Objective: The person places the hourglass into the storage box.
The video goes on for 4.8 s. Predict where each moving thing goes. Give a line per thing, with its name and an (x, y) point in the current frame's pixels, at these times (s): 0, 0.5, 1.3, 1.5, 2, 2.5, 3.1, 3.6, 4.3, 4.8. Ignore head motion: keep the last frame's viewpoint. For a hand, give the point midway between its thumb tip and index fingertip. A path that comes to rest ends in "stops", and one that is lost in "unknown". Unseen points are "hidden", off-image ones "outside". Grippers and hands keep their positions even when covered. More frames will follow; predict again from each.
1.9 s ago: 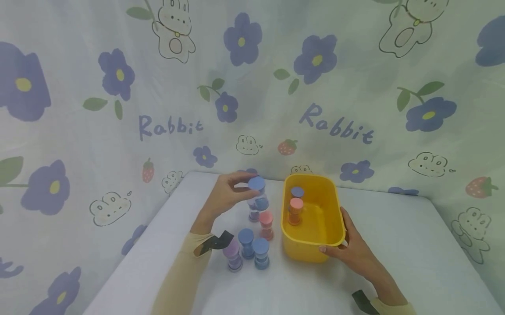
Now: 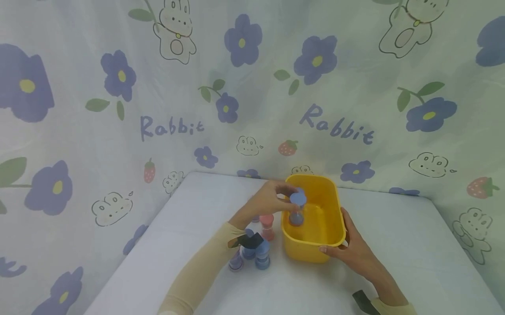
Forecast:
blue hourglass: (297, 209) (297, 214) (297, 218) (297, 219) (296, 221) stops
left hand: (293, 202) (293, 208) (293, 215) (293, 216) (291, 219) (290, 222) (288, 223) (287, 222) (278, 199) (247, 183)

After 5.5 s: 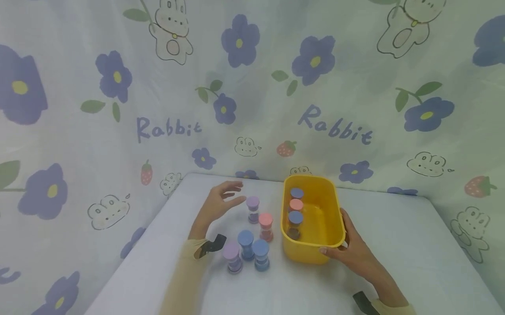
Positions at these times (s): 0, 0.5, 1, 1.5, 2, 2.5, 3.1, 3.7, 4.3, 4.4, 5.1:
purple hourglass: (253, 209) (253, 209) (253, 209) (253, 208) (251, 208) (246, 205) (244, 200) (242, 195) (248, 195) (250, 195) (264, 197)
left hand: (234, 191) (240, 196) (243, 202) (244, 203) (242, 203) (237, 199) (233, 194) (231, 189) (237, 188) (240, 188) (254, 188)

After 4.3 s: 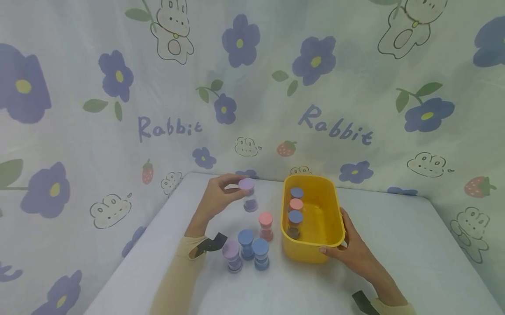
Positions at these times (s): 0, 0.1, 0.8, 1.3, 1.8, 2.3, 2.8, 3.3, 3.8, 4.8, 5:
purple hourglass: (249, 195) (251, 195) (264, 196) (275, 198) (286, 204) (292, 217) (295, 226) (303, 223) (306, 228) stops
left hand: (238, 187) (240, 187) (255, 188) (266, 190) (280, 197) (286, 209) (289, 221) (298, 226) (301, 231) stops
right hand: (322, 227) (322, 227) (322, 227) (322, 227) (322, 227) (320, 231) (320, 231) (326, 220) (329, 223) (331, 223) (331, 219)

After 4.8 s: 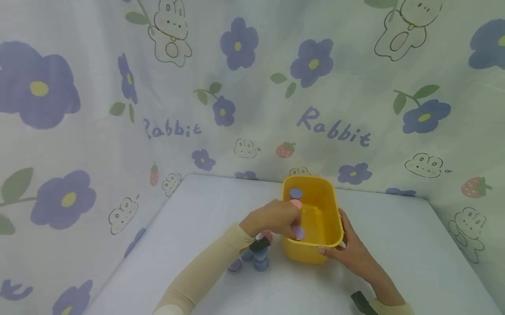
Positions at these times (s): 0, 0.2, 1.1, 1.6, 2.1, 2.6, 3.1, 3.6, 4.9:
left hand: (289, 236) (291, 234) (286, 216) (260, 207) (242, 205) (227, 219) (222, 232) (227, 246) (226, 257)

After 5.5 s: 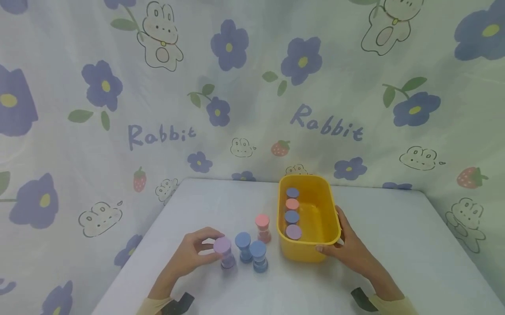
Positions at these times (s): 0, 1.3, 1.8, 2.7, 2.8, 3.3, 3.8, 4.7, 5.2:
purple hourglass: (225, 253) (235, 205) (250, 190) (284, 174) (288, 173) (301, 174) (308, 179) (309, 193) (308, 198)
left hand: (213, 248) (224, 197) (240, 182) (279, 167) (283, 166) (298, 167) (304, 172) (304, 187) (304, 190)

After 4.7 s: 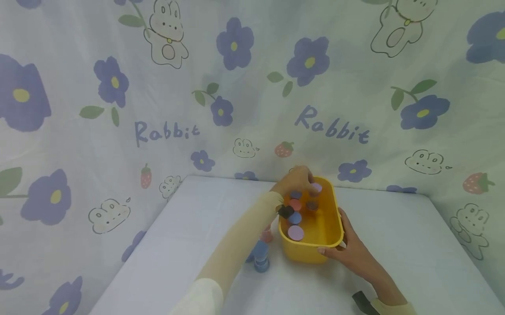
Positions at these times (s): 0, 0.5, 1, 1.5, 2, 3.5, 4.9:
blue hourglass: (249, 257) (249, 257) (249, 257) (249, 257) (249, 257) (249, 257) (245, 246)
left hand: (309, 190) (308, 193) (307, 197) (306, 194) (300, 178) (237, 225) (236, 241)

